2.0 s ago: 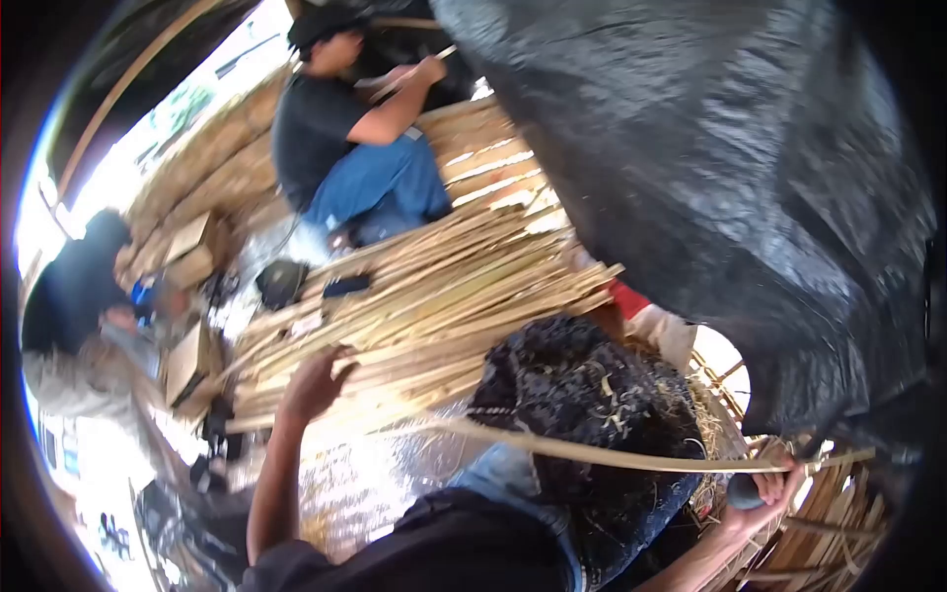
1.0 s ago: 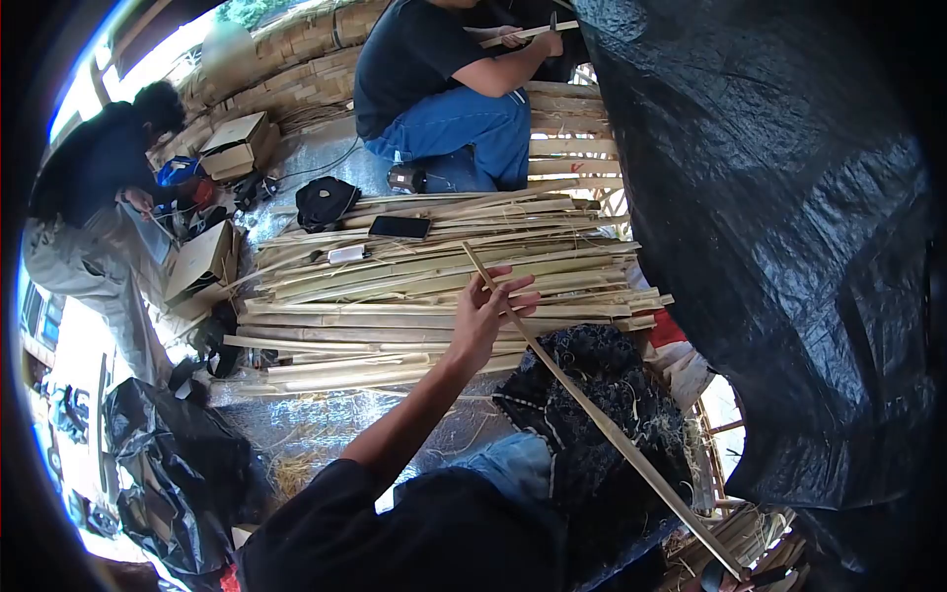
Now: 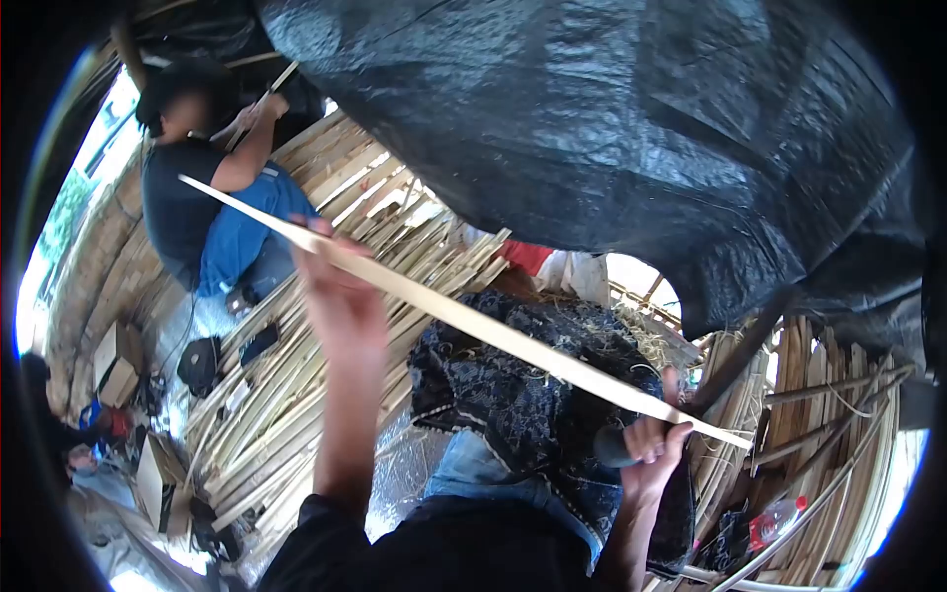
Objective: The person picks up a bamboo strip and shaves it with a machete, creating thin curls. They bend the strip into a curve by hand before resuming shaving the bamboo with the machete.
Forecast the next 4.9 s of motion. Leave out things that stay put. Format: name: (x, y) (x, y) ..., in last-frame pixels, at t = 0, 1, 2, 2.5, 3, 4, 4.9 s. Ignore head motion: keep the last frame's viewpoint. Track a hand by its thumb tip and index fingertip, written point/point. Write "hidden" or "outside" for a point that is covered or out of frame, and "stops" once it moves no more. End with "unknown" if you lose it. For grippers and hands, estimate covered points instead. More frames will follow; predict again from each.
long pale bamboo strip: (473, 321) outside (546, 389) (496, 401) (497, 404) (467, 445) (448, 429)
machete: (728, 370) (723, 348) (573, 338) (488, 393) (489, 393) (478, 394) (552, 364)
left hand: (314, 243)/(309, 215) outside (521, 428)/(527, 429) (480, 424)/(482, 451) (486, 418)/(484, 442) (454, 464)/(451, 488) (425, 465)/(436, 470)
right hand: (697, 423)/(669, 373) (680, 416)/(657, 419) (576, 409)/(583, 418) (517, 424)/(536, 413) (510, 422)/(544, 430) (500, 429)/(531, 437) (540, 423)/(548, 437)

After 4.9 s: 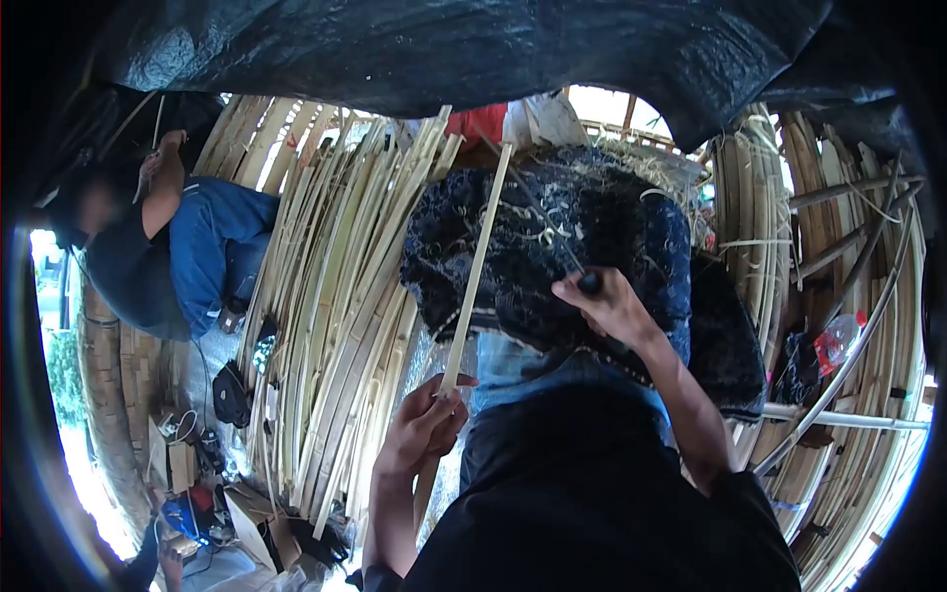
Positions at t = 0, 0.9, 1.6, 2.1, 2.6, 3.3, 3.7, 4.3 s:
long pale bamboo strip: (460, 337) (432, 279) (428, 316) (455, 333) (453, 337) (453, 334) (455, 341) (441, 286)
machete: (545, 219) (658, 248) (659, 254) (640, 279) (586, 282) (571, 256) (657, 213) (582, 172)
left hand: (451, 387)/(468, 386) (463, 346)/(454, 356) (431, 345)/(442, 357) (471, 382)/(467, 392) (473, 383)/(468, 396) (473, 384)/(469, 399) (474, 388)/(475, 398) (437, 340)/(463, 352)
right hand: (557, 290)/(574, 303) (682, 320)/(695, 312) (691, 331)/(698, 328) (702, 309)/(702, 323) (647, 300)/(651, 324) (632, 273)/(636, 306) (686, 237)/(685, 267) (613, 261)/(614, 274)

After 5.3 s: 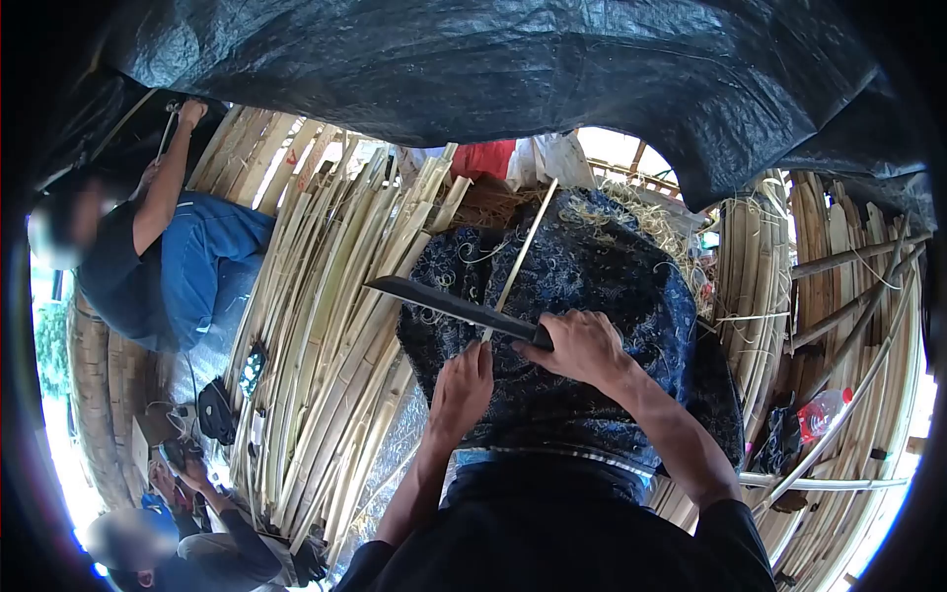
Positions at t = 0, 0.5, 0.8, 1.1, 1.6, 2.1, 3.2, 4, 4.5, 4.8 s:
long pale bamboo strip: (490, 329) (486, 370) (479, 403) (439, 442) (489, 366) (487, 386) (485, 365) (487, 386) (440, 442) (499, 367)
machete: (481, 315) (484, 322) (493, 302) (500, 296) (473, 333) (475, 330) (565, 283) (479, 323) (486, 288) (539, 249)
left hand: (484, 365)/(484, 351) (485, 385)/(479, 385) (469, 445)/(466, 450) (418, 507)/(420, 518) (487, 390)/(487, 380) (483, 415)/(482, 416) (475, 398)/(473, 426) (481, 406)/(485, 435) (425, 491)/(423, 521) (480, 402)/(472, 432)
right hand: (522, 348)/(556, 335) (517, 347)/(554, 344) (522, 335)/(559, 339) (523, 328)/(561, 338) (511, 360)/(544, 354) (511, 363)/(548, 356) (571, 298)/(570, 334) (515, 353)/(549, 344) (523, 331)/(549, 321) (567, 290)/(571, 340)

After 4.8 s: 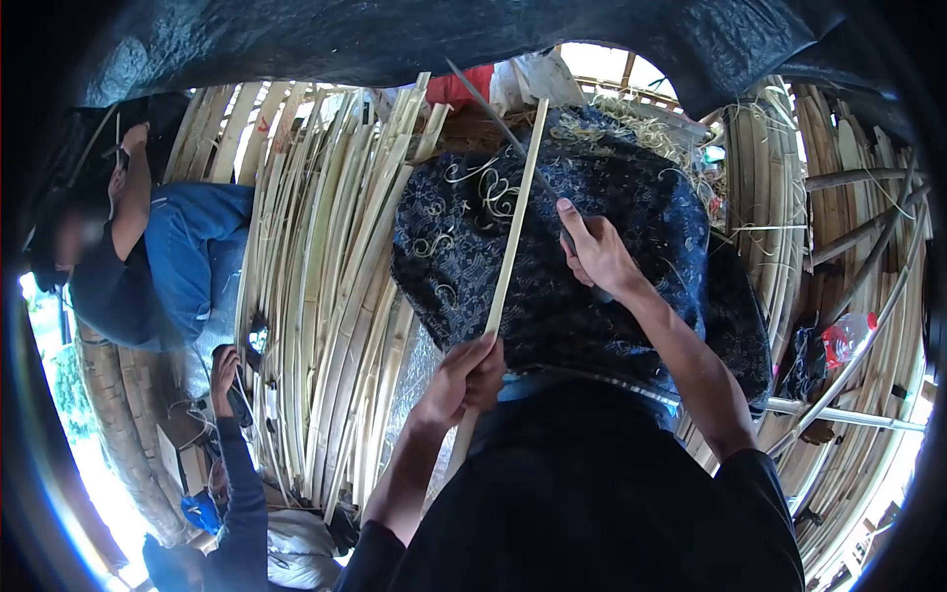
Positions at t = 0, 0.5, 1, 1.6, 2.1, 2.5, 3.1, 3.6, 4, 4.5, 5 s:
long pale bamboo strip: (500, 293) (504, 293) (484, 354) (471, 376) (481, 324) (496, 307) (480, 366) (476, 347) (496, 321) (483, 367) (461, 389)
machete: (528, 160) (478, 250) (476, 235) (487, 217) (519, 131) (477, 247) (483, 220) (529, 143) (481, 236) (479, 233) (491, 208)
left hand: (484, 335)/(479, 369) (502, 300)/(495, 328) (478, 370)/(470, 401) (452, 436)/(448, 468) (473, 360)/(469, 395) (493, 322)/(496, 351) (474, 415)/(474, 444) (473, 379)/(475, 407) (492, 346)/(497, 357) (476, 417)/(478, 429) (449, 467)/(446, 489)
right hand: (565, 200)/(577, 256) (521, 267)/(556, 256) (522, 263)/(560, 256) (525, 243)/(564, 247) (562, 206)/(553, 175) (518, 271)/(555, 261) (522, 250)/(564, 253) (562, 188)/(578, 231) (521, 265)/(561, 265) (521, 261)/(562, 263) (526, 243)/(566, 249)

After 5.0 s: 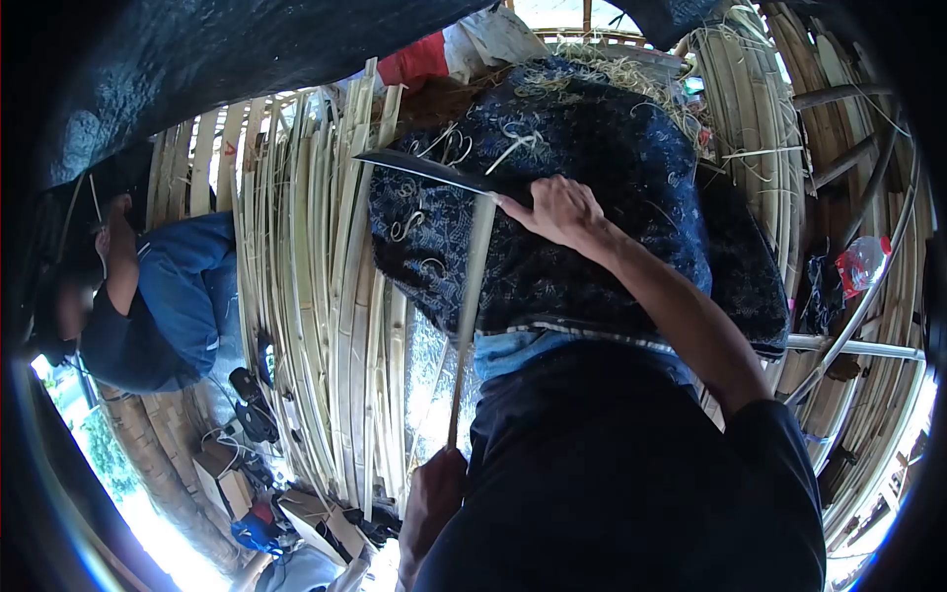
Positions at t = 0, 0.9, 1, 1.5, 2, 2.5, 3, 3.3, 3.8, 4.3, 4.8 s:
long pale bamboo strip: (460, 370) (483, 293) (480, 304) (465, 373) (447, 291) (496, 209) (477, 224) (484, 254) (483, 271) (478, 289) (477, 316)
machete: (459, 179) (455, 213) (454, 210) (453, 200) (495, 91) (465, 81) (447, 83) (450, 226) (440, 248) (445, 239) (445, 239)
left hand: (460, 451)/(462, 473) (481, 315)/(483, 344) (477, 330)/(480, 361) (464, 434)/(468, 462) (447, 356)/(460, 391) (493, 270)/(507, 308) (473, 303)/(501, 316) (480, 289)/(497, 309) (478, 318)/(495, 342) (477, 353)/(489, 367) (476, 392)/(489, 400)
right hand: (501, 208)/(546, 206) (502, 232)/(541, 220) (500, 232)/(541, 220) (500, 222)/(545, 216) (533, 133)/(562, 189) (488, 217)/(500, 217) (488, 154)/(528, 170) (494, 241)/(534, 230) (495, 262)/(535, 241) stops

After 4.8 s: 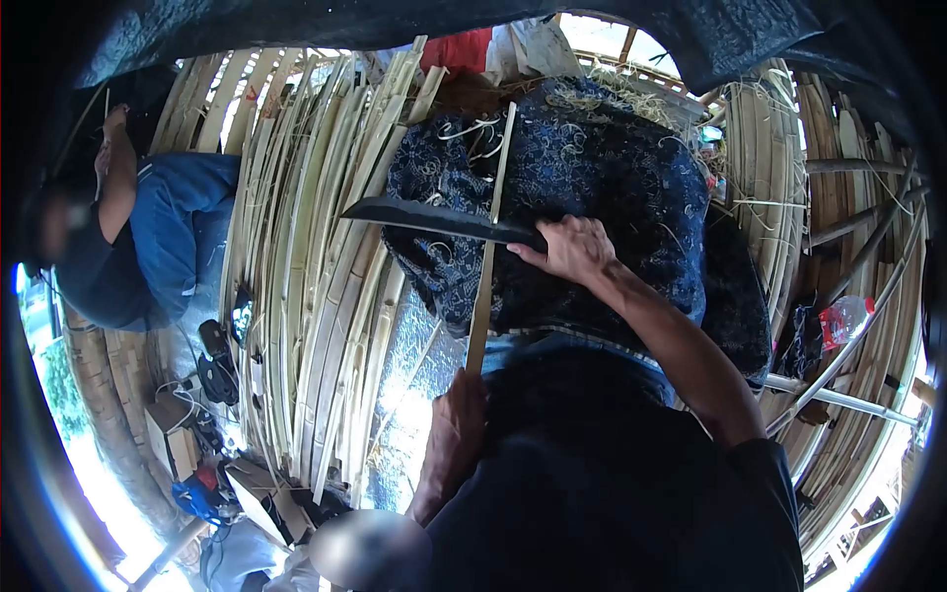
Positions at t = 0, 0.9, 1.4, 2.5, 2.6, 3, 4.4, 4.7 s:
long pale bamboo strip: (482, 303) (489, 267) (473, 322) (472, 315) (476, 297) (479, 292) (479, 259) (488, 231)
machete: (462, 223) (468, 199) (478, 182) (473, 195) (466, 207) (467, 195) (574, 103) (511, 112)
left hand: (470, 380)/(479, 391) (484, 332)/(483, 331) (463, 401)/(467, 404) (465, 383)/(472, 396) (472, 345)/(478, 354) (468, 374)/(469, 370) (461, 347)/(471, 373) (466, 317)/(476, 330)
right hand: (512, 252)/(550, 240) (513, 233)/(551, 232) (515, 216)/(558, 224) (517, 225)/(555, 227) (517, 233)/(556, 233) (511, 225)/(554, 227) (595, 136)/(588, 190) (555, 169)/(567, 197)

